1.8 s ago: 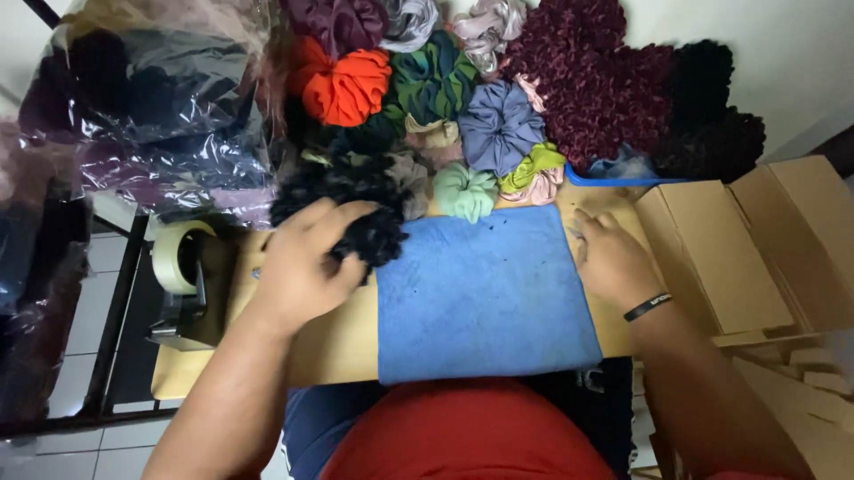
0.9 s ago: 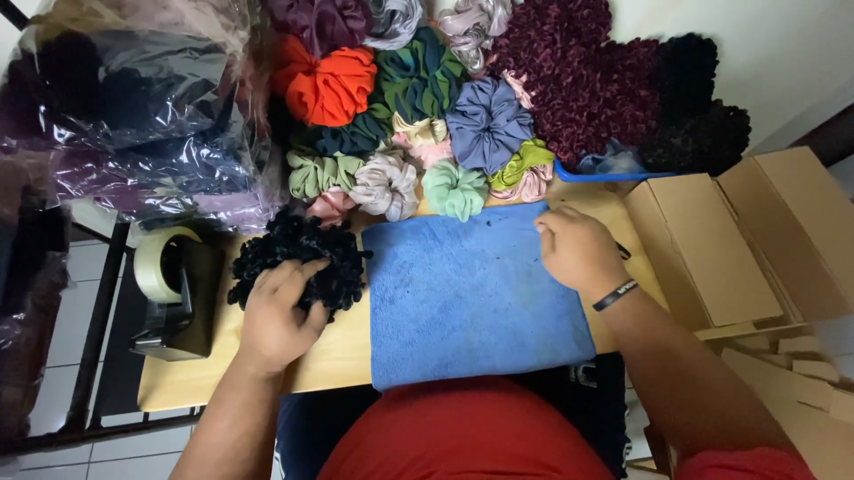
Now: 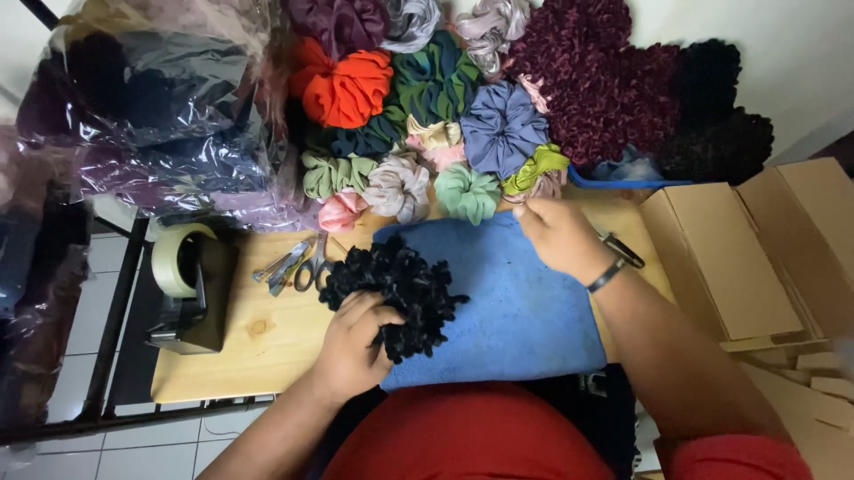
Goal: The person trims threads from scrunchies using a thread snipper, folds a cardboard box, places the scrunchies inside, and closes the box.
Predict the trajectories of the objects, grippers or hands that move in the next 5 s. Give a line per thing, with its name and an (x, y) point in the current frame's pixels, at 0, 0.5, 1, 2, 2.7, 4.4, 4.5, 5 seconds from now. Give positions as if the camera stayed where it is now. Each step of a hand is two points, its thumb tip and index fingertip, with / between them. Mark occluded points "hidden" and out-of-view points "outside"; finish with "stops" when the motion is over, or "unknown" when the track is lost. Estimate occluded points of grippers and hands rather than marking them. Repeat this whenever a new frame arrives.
black ruffled scrunchie: (394, 296) (443, 301) (434, 280) (339, 255) (339, 255) (339, 255) (339, 255) hidden
brown folding cardboard box: hidden hidden hidden (778, 447) outside outside outside (562, 266)
blue cloth: (488, 301) (495, 283) stops
left hand: (393, 334)/(400, 320) (451, 373)/(444, 333) (433, 311)/(409, 302) (403, 304)/(407, 288) (435, 349)/(449, 332) outside/(552, 298) outside/(497, 324) (382, 277)/(382, 217)
right hand: (516, 211)/(536, 229) (484, 331)/(456, 323) (500, 316)/(492, 313) (845, 385)/(835, 393) (703, 473)/(736, 436) unknown

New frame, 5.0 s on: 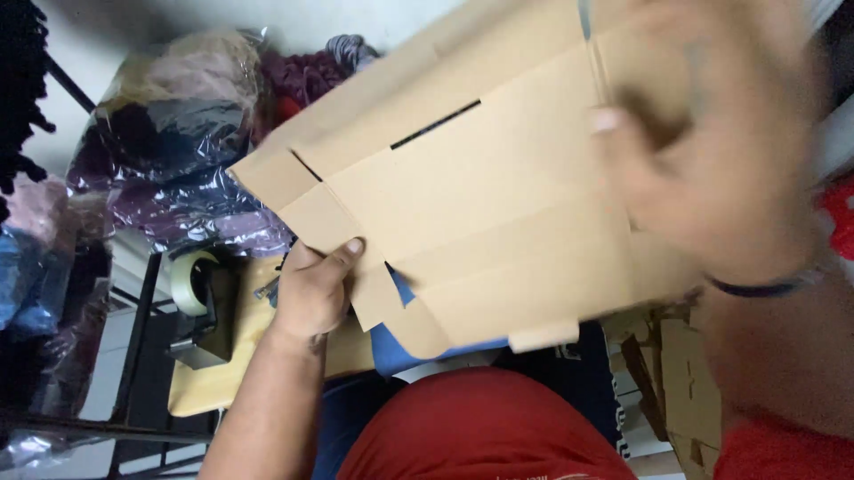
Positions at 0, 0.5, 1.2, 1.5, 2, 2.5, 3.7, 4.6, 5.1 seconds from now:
black ruffled scrunchie: hidden hidden (323, 255) (293, 236) (449, 254) (441, 249) (435, 234) stops
brown folding cardboard box: (474, 193) (522, 193) (454, 285) (449, 286) (457, 310) (457, 310) (452, 296) (453, 305) (457, 315)
left hand: (360, 242)/(355, 202) (370, 209)/(363, 157) (334, 305)/(328, 267) (282, 271)/(270, 240) (432, 306)/(430, 266) (405, 302)/(409, 266) (368, 232)/(352, 206) (362, 261)/(341, 240) (369, 252)/(356, 254)

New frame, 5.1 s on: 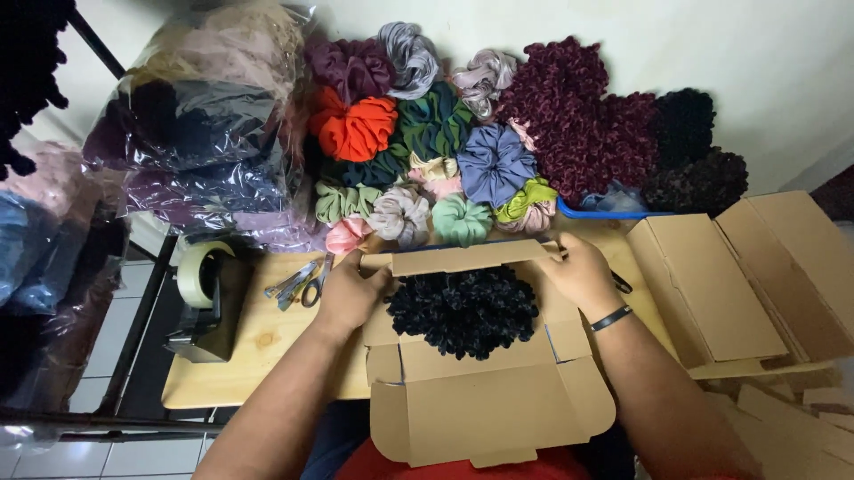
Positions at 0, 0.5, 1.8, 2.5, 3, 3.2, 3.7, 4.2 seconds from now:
black ruffled scrunchie: (463, 309) (463, 309) (463, 309) (463, 309) (463, 309) (463, 309) (463, 309) (476, 368)
brown folding cardboard box: (475, 357) (474, 358) (476, 362) (479, 363) (477, 369) (478, 371) (479, 369) (481, 337)
left hand: (391, 271)/(377, 269) (392, 260)/(379, 246) (389, 255)/(394, 257) (400, 267)/(400, 254) (387, 251)/(395, 238) (400, 260)/(410, 250) (419, 285)/(413, 257) (427, 289)/(419, 268)
right hand: (527, 249)/(547, 254) (522, 255)/(533, 254) (523, 256)/(523, 240) (530, 254)/(519, 242) (529, 249)/(522, 228) (525, 254)/(521, 234) (518, 264)/(512, 246) (517, 368)/(488, 367)

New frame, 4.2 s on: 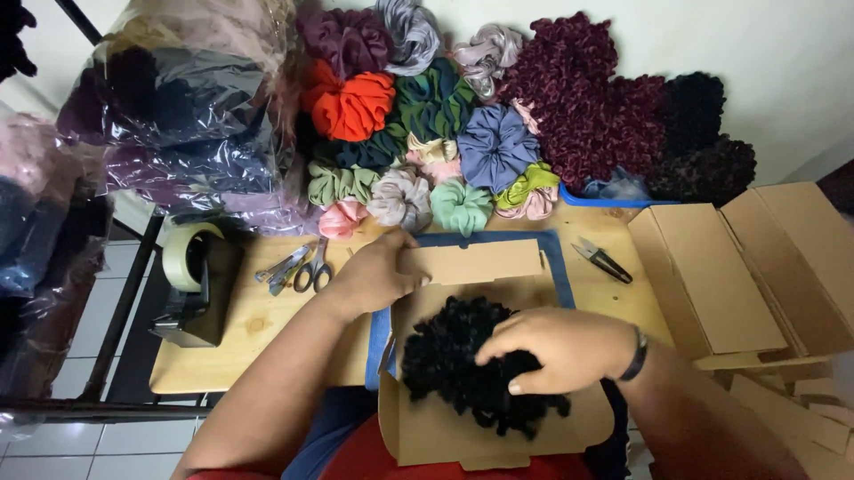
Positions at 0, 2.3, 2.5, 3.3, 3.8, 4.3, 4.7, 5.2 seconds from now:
black ruffled scrunchie: (474, 363) (428, 264) (406, 281) (478, 314) (479, 299) (476, 308) stops
brown folding cardboard box: (478, 327) (488, 263) (479, 257) (477, 274) stops
left hand: (423, 277)/(415, 255) (384, 262)/(391, 265) (372, 289)/(392, 280) (407, 325)/(389, 279) (450, 316)/(453, 296) (419, 282)/(413, 264) (391, 268)/(388, 260) (408, 264)/(402, 256)
right hand: (515, 360)/(484, 357) (582, 369)/(572, 304) (628, 320)/(596, 295) (534, 294)/(578, 245) (515, 303)/(518, 301) (541, 275)/(535, 263) (556, 268)/(556, 255) (549, 256)/(553, 243)

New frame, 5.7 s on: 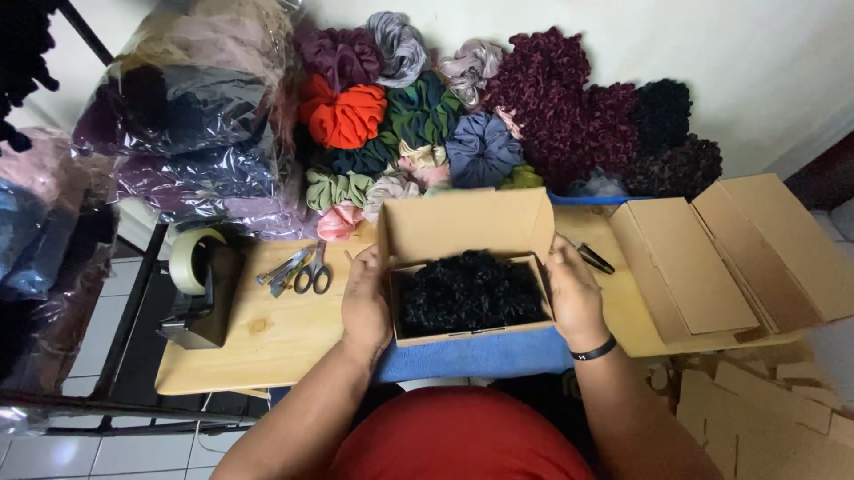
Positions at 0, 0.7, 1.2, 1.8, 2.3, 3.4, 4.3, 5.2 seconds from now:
brown folding cardboard box: (468, 269) (470, 277) (471, 280) (472, 293) (475, 301) (452, 259) stops
left hand: (366, 262)/(378, 245) (392, 272)/(387, 242) (387, 277)/(388, 249) (387, 297)/(397, 279) (409, 304)/(416, 291) (438, 287)/(437, 271) (443, 304)/(450, 285) (384, 270)/(372, 248)
right hand: (558, 245)/(542, 223) (548, 253)/(543, 231) (542, 248)/(533, 233) (537, 268)/(534, 254) (533, 295)/(520, 272) (483, 277)/(472, 262) (492, 299)/(480, 283) (546, 270)/(544, 268)

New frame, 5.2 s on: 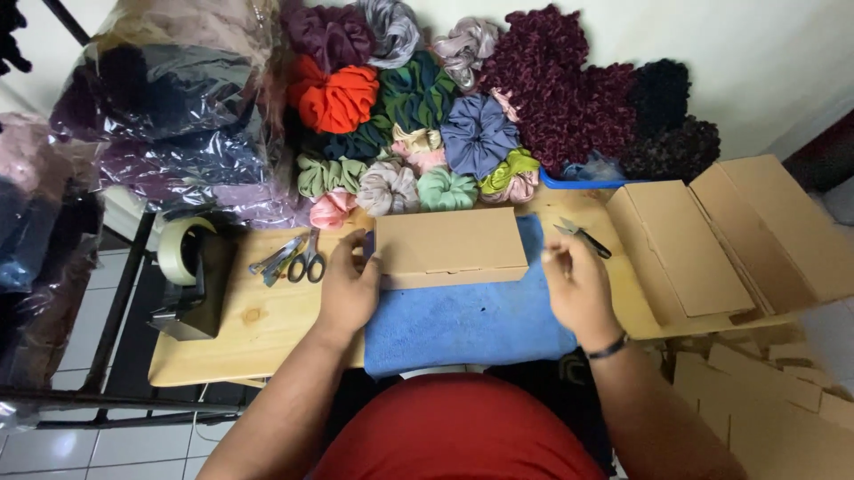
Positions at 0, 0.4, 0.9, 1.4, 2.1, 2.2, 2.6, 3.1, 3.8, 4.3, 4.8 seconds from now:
brown folding cardboard box: (450, 247) (446, 252) (513, 303) (737, 235) (721, 239) stops
left hand: (379, 257)/(368, 235) (396, 250)/(378, 214) (456, 269)/(449, 238) (419, 288)/(427, 265) (395, 289)/(401, 268) (395, 291)/(400, 268) (388, 266)/(383, 242) (385, 271)/(382, 251) (386, 272)/(383, 251) (384, 264)/(379, 242) (379, 244)/(374, 241)
right hand: (544, 255)/(542, 253) (507, 302)/(540, 263) (551, 389)/(578, 317) (716, 303)/(742, 269) (826, 270)/(843, 246) (844, 269)/outside (591, 300)/(588, 275) (686, 250)/(694, 213) (669, 218)/(666, 187) (612, 237)/(610, 222) (517, 220)/(521, 222)

